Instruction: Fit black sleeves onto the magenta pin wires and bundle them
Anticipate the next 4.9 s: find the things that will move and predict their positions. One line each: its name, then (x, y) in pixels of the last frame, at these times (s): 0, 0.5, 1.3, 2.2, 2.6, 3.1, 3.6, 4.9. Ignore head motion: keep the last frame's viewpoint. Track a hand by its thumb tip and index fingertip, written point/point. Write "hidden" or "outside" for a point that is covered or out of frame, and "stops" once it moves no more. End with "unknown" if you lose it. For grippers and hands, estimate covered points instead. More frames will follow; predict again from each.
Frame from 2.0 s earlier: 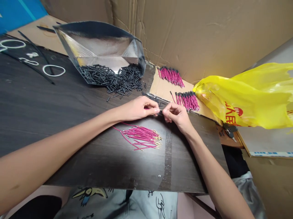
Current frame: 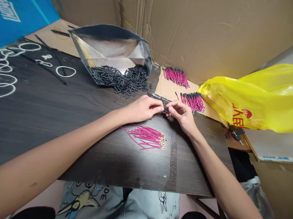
small bunch of magenta pin wires: (162, 109) (163, 107) (166, 109) (165, 105) (164, 106) (164, 105) (163, 106) (165, 101)
left hand: (163, 110)/(161, 115) (162, 107)/(157, 113) (166, 109)/(162, 117) (164, 105)/(160, 112) (164, 106)/(159, 114) (164, 104)/(158, 112) (162, 105)/(158, 111) (169, 102)/(166, 110)
right hand: (169, 108)/(167, 108) (168, 108)/(166, 108) (172, 107)/(167, 107) (172, 105)/(166, 104) (169, 106)/(164, 104) (168, 106)/(163, 103) (169, 107)/(163, 103) (162, 109)/(162, 112)

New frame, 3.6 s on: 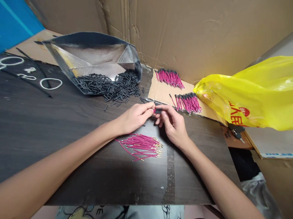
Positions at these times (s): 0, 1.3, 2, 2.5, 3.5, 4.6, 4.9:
small bunch of magenta pin wires: (156, 112) (157, 108) (156, 105) (152, 108) (170, 99) (180, 102) hidden
left hand: (155, 111)/(151, 118) (161, 109)/(159, 117) (158, 108)/(157, 111) (156, 107)/(156, 109) (159, 109)/(162, 105) (152, 106)/(155, 109) (148, 106)/(153, 106)
right hand: (162, 113)/(155, 109) (154, 117)/(154, 118) (154, 115)/(152, 116) (153, 118)/(150, 116) (173, 106)/(169, 105) (181, 102)/(179, 102) (167, 109)/(164, 105)

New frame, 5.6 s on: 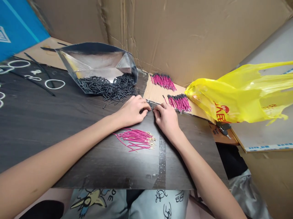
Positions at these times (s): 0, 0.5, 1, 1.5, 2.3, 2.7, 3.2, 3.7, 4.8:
small bunch of magenta pin wires: hidden hidden hidden (146, 134) (146, 129) (138, 124) (139, 118) (140, 108) (143, 108)
left hand: (148, 111)/(150, 111) (148, 113)/(151, 115) (150, 117)/(150, 118) (146, 134)/(144, 135) (147, 132)/(142, 133) (146, 124)/(143, 128) (147, 116)/(144, 119) (147, 101)/(144, 103) (148, 102)/(147, 105)
right hand: (155, 110)/(154, 112) (158, 110)/(154, 110) (156, 113)/(153, 112) (157, 113)/(153, 112) (155, 112)/(154, 114) (155, 111)/(153, 111) (157, 111)/(154, 113) (149, 118)/(141, 113) (143, 125)/(137, 124)

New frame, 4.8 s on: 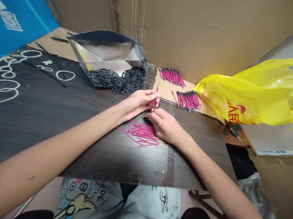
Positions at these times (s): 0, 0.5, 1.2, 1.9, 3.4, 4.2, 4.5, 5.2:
small bunch of magenta pin wires: (153, 102) (156, 101) (157, 103) (159, 102) (155, 98) (158, 101) (158, 101) (157, 105)
left hand: (160, 96)/(158, 100) (161, 99)/(160, 102) (163, 101)/(160, 105) (161, 103)/(160, 105) (159, 100)/(157, 104) (160, 103)/(156, 108) (160, 104)/(156, 108) (158, 107)/(155, 111)
right hand: (152, 120)/(146, 119) (153, 118)/(147, 117) (154, 116)/(148, 115) (171, 103)/(169, 100) (165, 107)/(162, 99) (166, 105)/(163, 103) (166, 105)/(163, 103) (163, 107)/(162, 104)

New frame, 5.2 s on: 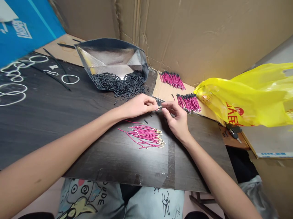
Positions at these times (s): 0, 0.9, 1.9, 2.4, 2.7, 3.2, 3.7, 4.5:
small bunch of magenta pin wires: (157, 107) (156, 106) (156, 106) (157, 107) (154, 100) (155, 102) (155, 106) (155, 107)
short black sleeve: hidden hidden hidden hidden hidden (157, 111) (162, 106) (161, 108)
left hand: (159, 109)/(156, 113) (159, 108)/(154, 112) (158, 109)/(154, 112) (158, 109)/(156, 113) (159, 103)/(155, 108) (159, 104)/(154, 110) (159, 109)/(154, 113) (158, 110)/(154, 114)
right hand: (163, 109)/(162, 106) (163, 109)/(163, 105) (163, 110)/(164, 103) (162, 110)/(163, 104) (160, 112)/(160, 108) (159, 112)/(158, 115) (167, 107)/(165, 111) (166, 108)/(165, 111)

